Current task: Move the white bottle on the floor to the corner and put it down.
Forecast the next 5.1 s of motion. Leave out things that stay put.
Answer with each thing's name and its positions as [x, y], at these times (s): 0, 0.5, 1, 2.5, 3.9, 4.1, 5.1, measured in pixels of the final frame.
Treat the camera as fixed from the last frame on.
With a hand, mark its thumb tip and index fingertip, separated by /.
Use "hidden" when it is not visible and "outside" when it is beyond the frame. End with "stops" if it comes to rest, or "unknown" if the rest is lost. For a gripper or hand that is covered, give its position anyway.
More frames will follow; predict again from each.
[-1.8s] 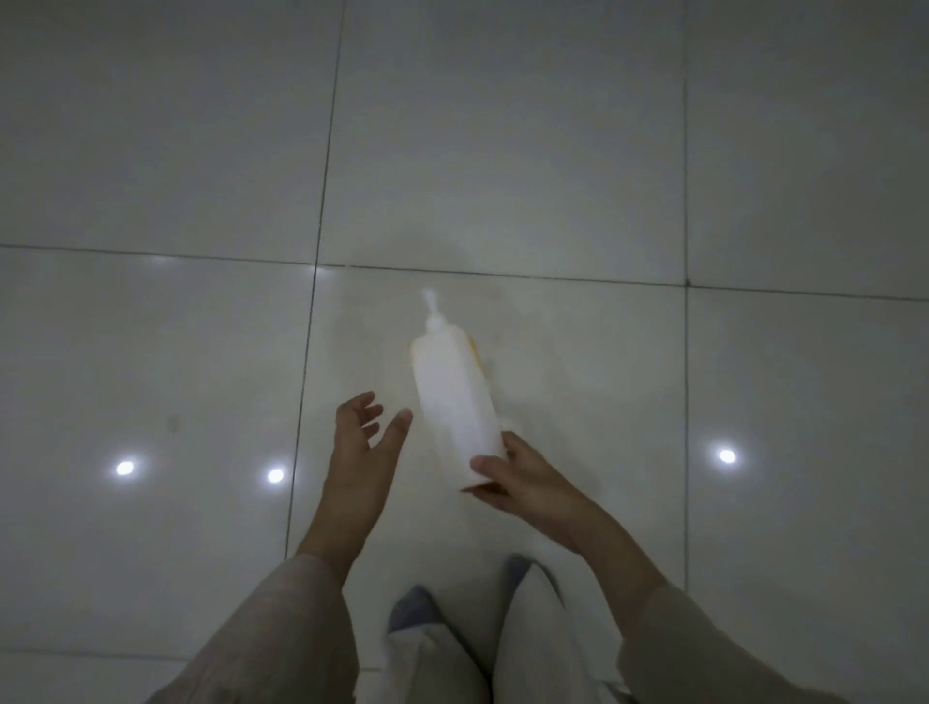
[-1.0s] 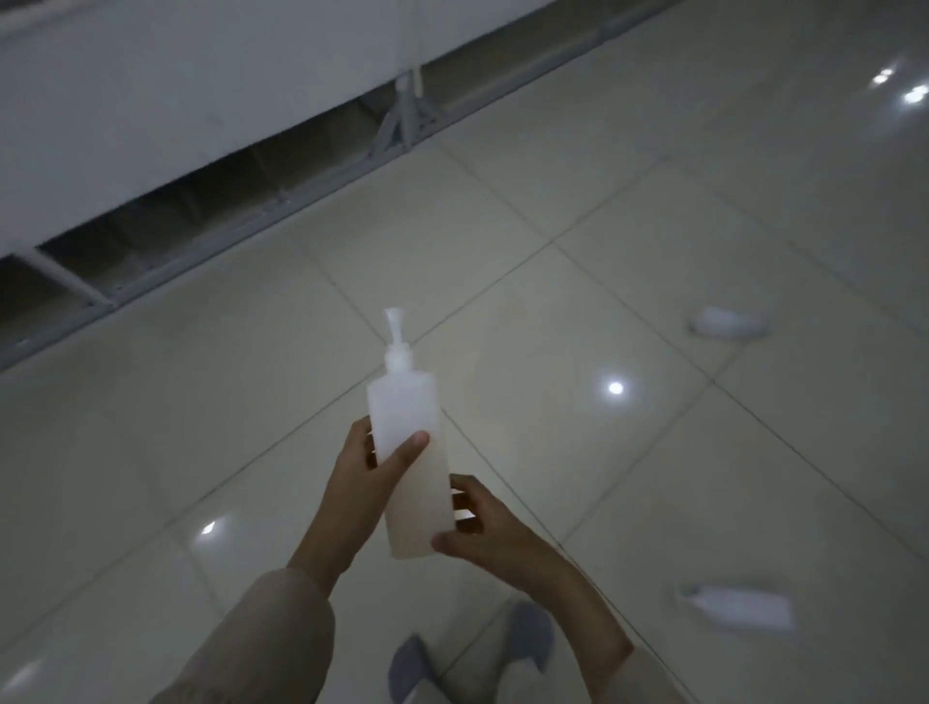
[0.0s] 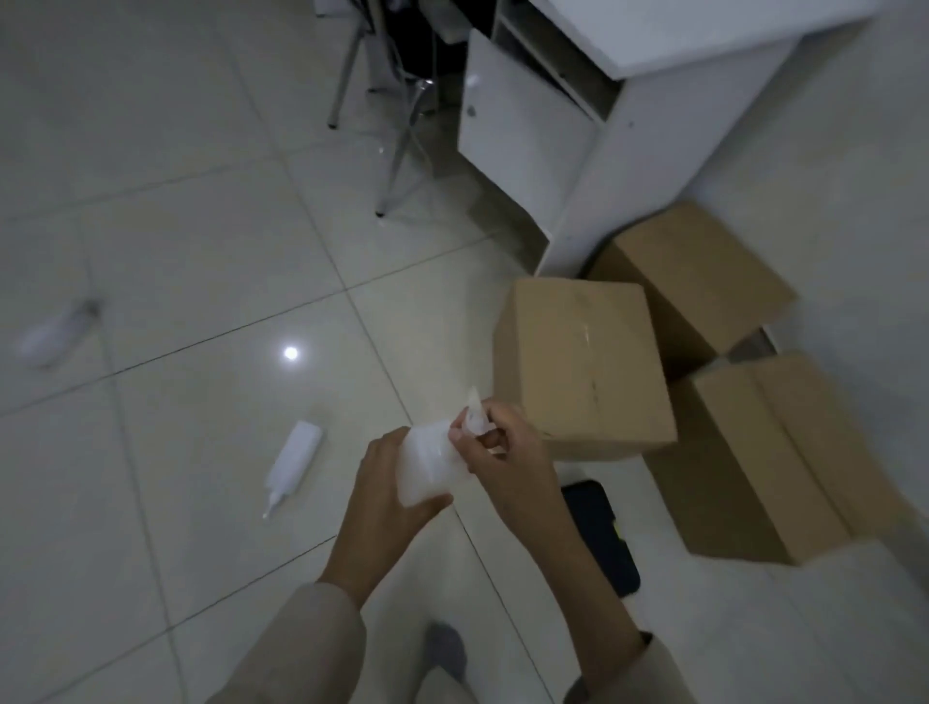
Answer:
white pump bottle with orange base: [436, 459] [549, 484] [543, 477] stops
white pump bottle: [293, 460] [293, 460] [293, 460] [293, 460] outside outside outside
white pump bottle with beige pump: [55, 337] [55, 337] [55, 337] [55, 337] [55, 337] [55, 337] [48, 294]
left hand: [463, 499]/[433, 436] [521, 477]/[530, 456] [485, 459]/[496, 448] [162, 446]/[170, 433] outside outside outside
right hand: [458, 433]/[461, 438] [560, 483]/[566, 481] [550, 474]/[552, 469] [299, 454]/[278, 441] outside outside [20, 285]/[19, 266]

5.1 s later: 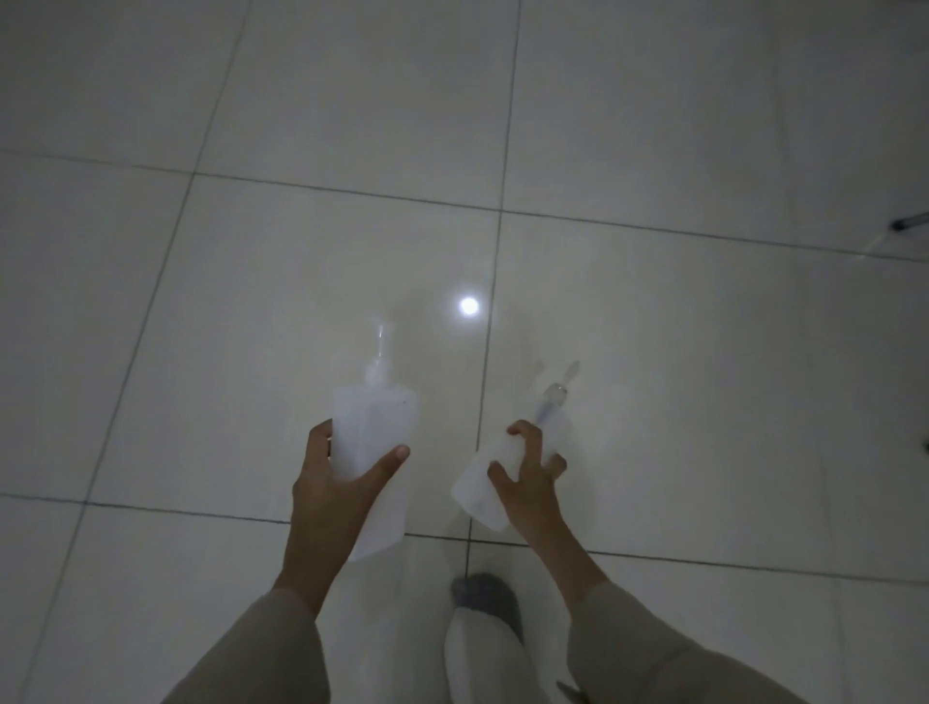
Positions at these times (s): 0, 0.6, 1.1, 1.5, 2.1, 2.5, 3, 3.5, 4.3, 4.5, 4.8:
white pump bottle: [373, 464] hidden hidden hidden hidden hidden hidden hidden outside outside outside
white pump bottle with beige pump: [504, 467] hidden hidden hidden hidden hidden hidden hidden outside outside outside

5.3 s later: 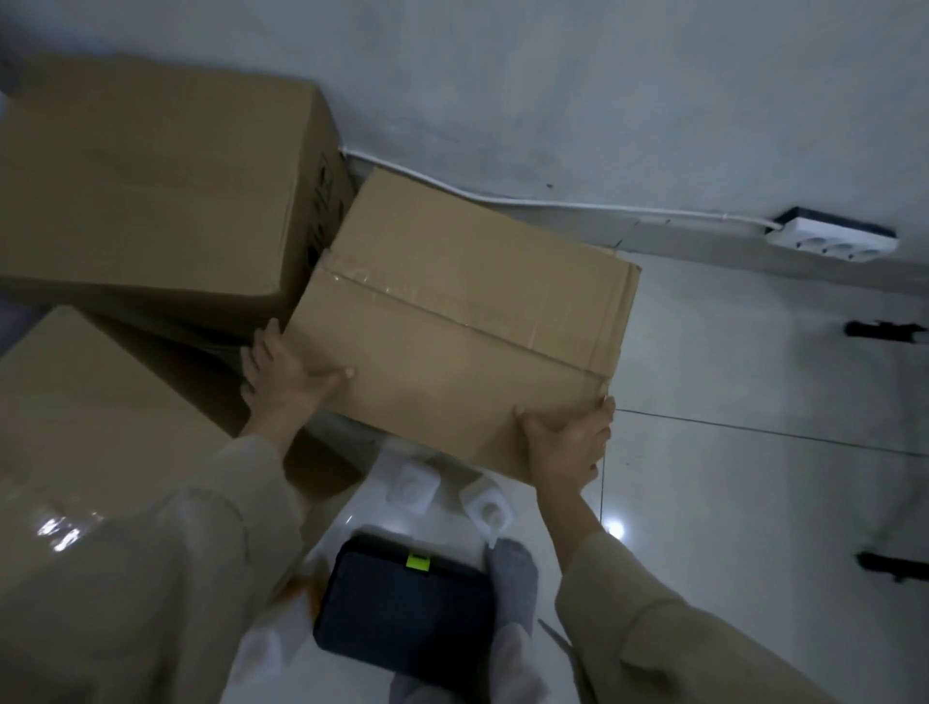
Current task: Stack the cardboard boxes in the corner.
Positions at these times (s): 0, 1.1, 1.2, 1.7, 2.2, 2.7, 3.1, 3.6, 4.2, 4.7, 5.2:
taped cardboard box: [464, 327] [347, 19] [271, 19] [54, 102] [65, 37] [68, 33] [78, 53] [90, 62] [140, 88] stops
cardboard box with torn tape seam: [116, 443] [116, 443] [116, 443] [116, 443] [116, 443] [116, 443] [116, 443] [116, 443] [116, 443] outside [40, 554]
left hand: [351, 369]/[277, 325] outside outside outside outside outside outside outside outside outside outside
right hand: [518, 409]/[606, 402] outside outside [55, 93]/[193, 11] outside outside outside outside [196, 507]/[239, 483] [173, 636]/[177, 638] [183, 644]/[169, 655]

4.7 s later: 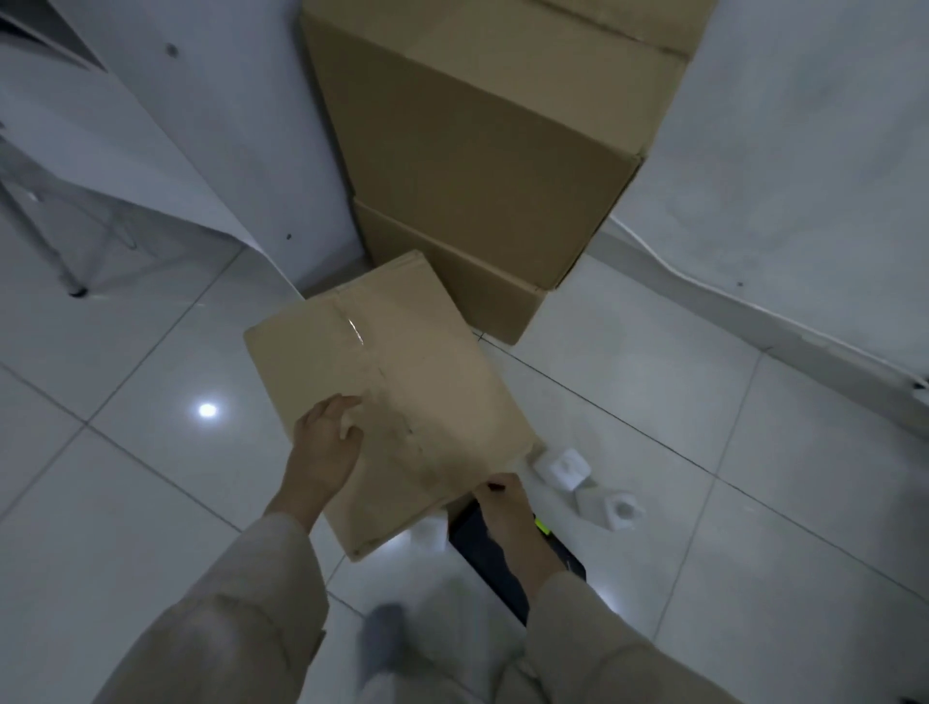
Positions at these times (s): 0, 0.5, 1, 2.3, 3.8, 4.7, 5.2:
taped cardboard box: [493, 116] [493, 116] [493, 116] [493, 116] [493, 116] [485, 208] [516, 181]
cardboard box with torn tape seam: [392, 404] [380, 405] [386, 397] outside outside outside outside
left hand: [350, 433]/[358, 403] [341, 374]/[328, 329] [333, 344]/[299, 291] unknown
right hand: [474, 485]/[479, 487] [446, 498]/[441, 499] [456, 484]/[469, 487] unknown

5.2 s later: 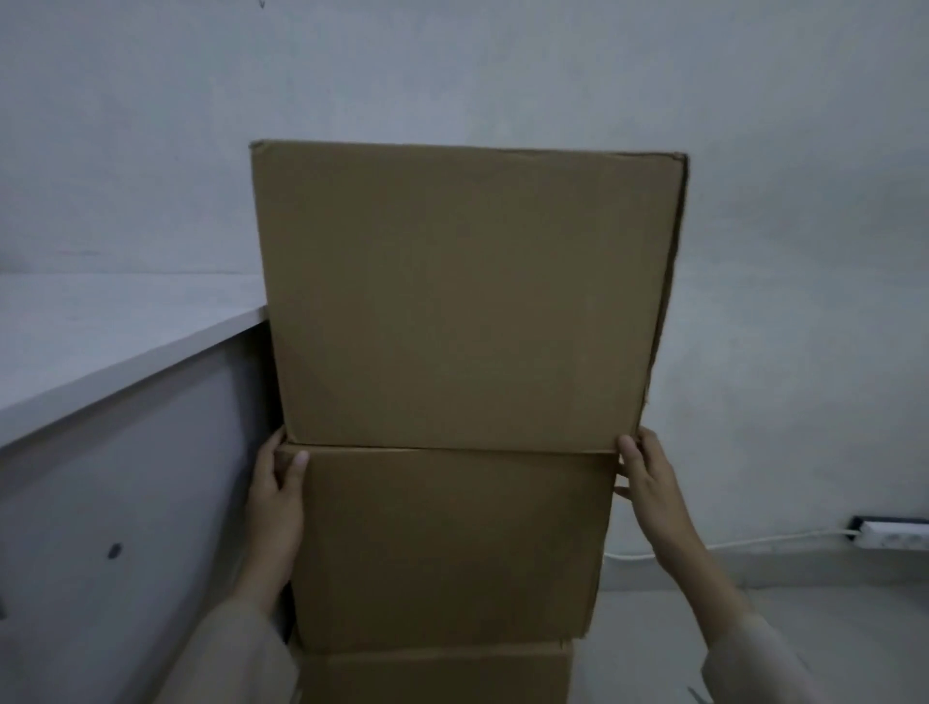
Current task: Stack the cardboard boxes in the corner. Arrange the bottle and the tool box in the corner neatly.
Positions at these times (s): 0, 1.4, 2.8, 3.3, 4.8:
taped cardboard box: [447, 549] [451, 537] [454, 484] [445, 486] [599, 632]
cardboard box with torn tape seam: [464, 298] [452, 285] [460, 387] [460, 387] hidden
left hand: [302, 449]/[286, 423] [303, 439]/[295, 438] [371, 655]/[332, 619] [366, 652]/[330, 633] outside
right hand: [624, 434]/[612, 423] [596, 437]/[590, 430] [583, 645]/[591, 631] [585, 647]/[583, 624] outside

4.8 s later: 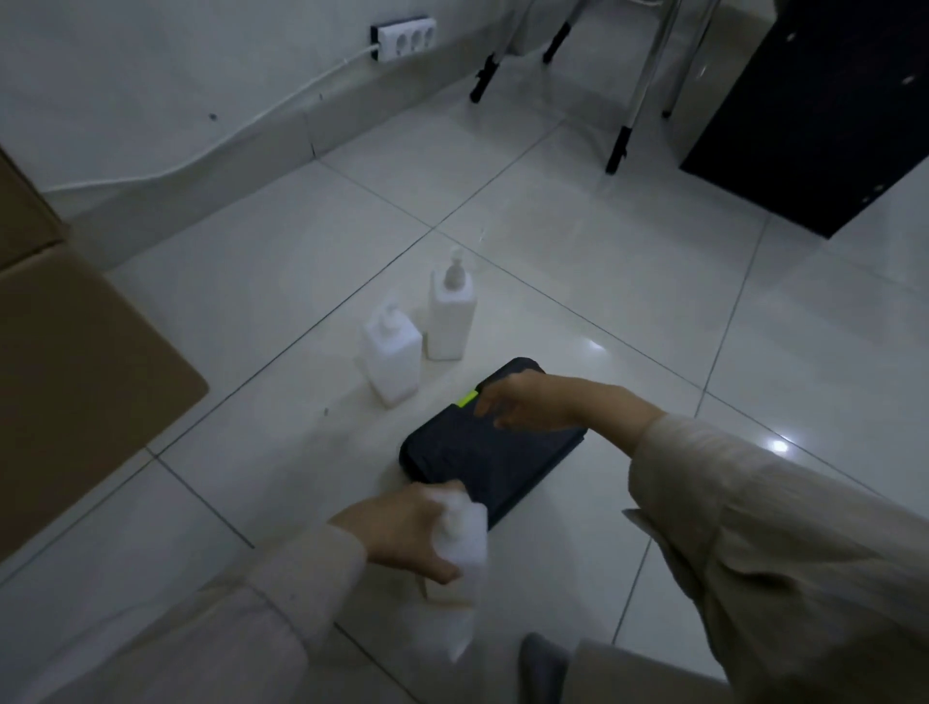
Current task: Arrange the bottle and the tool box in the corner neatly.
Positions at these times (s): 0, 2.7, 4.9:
white pump bottle with orange base: [456, 549] [53, 193] [53, 193]
white pump bottle: [392, 357] [113, 260] [92, 243]
white pump bottle with beige pump: [450, 312] hidden [132, 269]
left hand: [460, 570]/[463, 524] [123, 270]/[132, 283] unknown

